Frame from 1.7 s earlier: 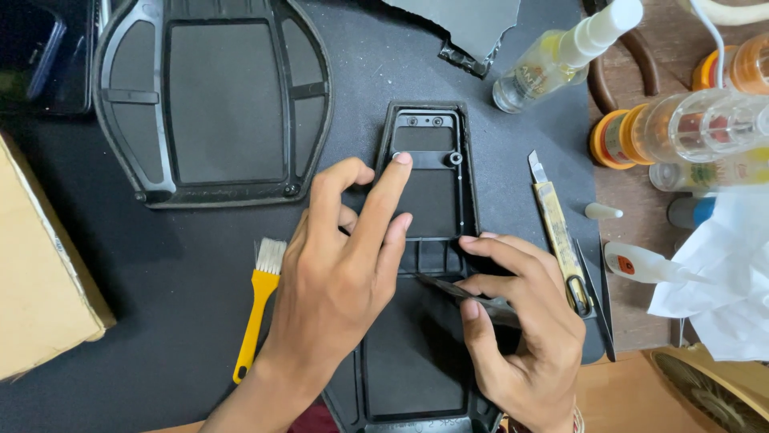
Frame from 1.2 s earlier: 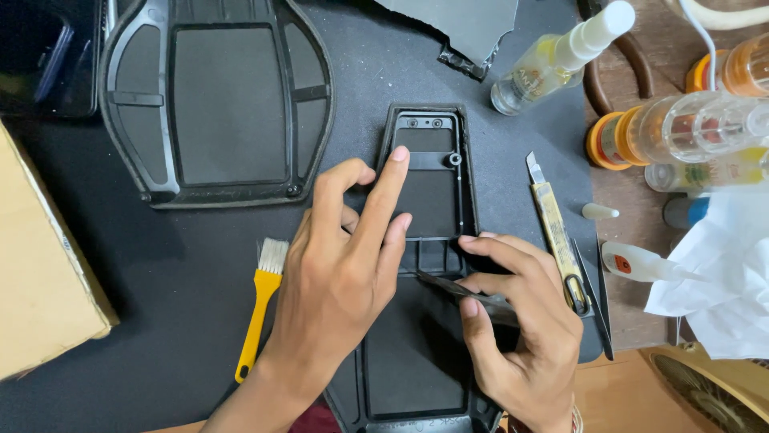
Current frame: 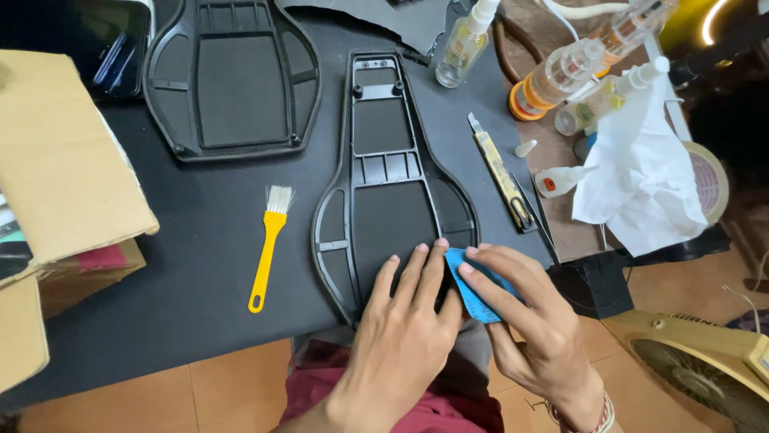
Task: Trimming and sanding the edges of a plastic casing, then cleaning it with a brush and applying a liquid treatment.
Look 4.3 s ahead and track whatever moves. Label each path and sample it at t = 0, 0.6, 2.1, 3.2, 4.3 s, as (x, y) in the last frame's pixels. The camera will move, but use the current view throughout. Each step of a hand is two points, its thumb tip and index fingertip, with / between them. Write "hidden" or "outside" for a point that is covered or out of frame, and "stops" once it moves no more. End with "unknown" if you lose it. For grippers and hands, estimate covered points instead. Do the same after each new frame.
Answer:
blue-backed sandpaper piece: (478, 286) (475, 312) (476, 321) (494, 348) (365, 349)
long-necked black plastic casing: (389, 192) (392, 197) (394, 200) (392, 209) (382, 200)
left hand: (449, 303)/(452, 279) (438, 317)/(450, 285) (447, 313)/(460, 283) (446, 347)/(449, 276) (349, 320)/(355, 314)
right hand: (493, 298)/(463, 269) (470, 337)/(462, 293) (495, 350)/(473, 294) (502, 355)/(472, 311) (386, 367)/(353, 317)

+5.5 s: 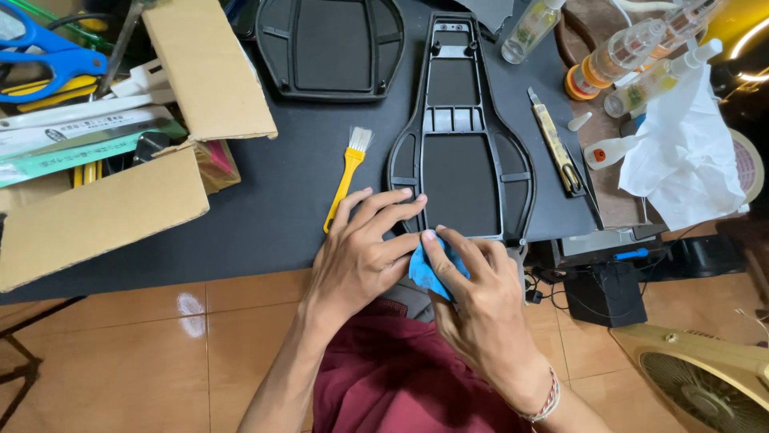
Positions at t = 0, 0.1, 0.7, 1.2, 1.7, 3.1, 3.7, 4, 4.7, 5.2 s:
left hand: (418, 241)/(426, 240) (416, 241)/(423, 242) (421, 244)/(434, 235) (422, 246)/(425, 241) (438, 259)/(433, 238) (426, 247)/(429, 243) stops
right hand: (446, 288)/(427, 235) (445, 289)/(426, 235) (441, 297)/(425, 247) (439, 284)/(424, 239) (490, 269)/(465, 236) (449, 281)/(433, 243) (453, 298)/(433, 239) (450, 299)/(432, 244) (452, 314)/(432, 248) (449, 309)/(432, 246)

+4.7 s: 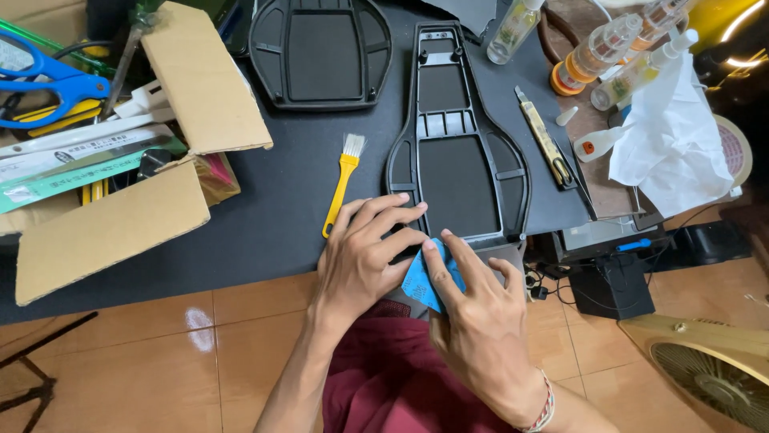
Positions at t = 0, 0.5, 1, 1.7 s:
blue-backed sandpaper piece: (429, 275) (428, 274) (459, 275) (445, 276)
right hand: (451, 308)/(427, 245) (448, 304)/(427, 243) (470, 301)/(437, 249) (455, 289)/(436, 239)

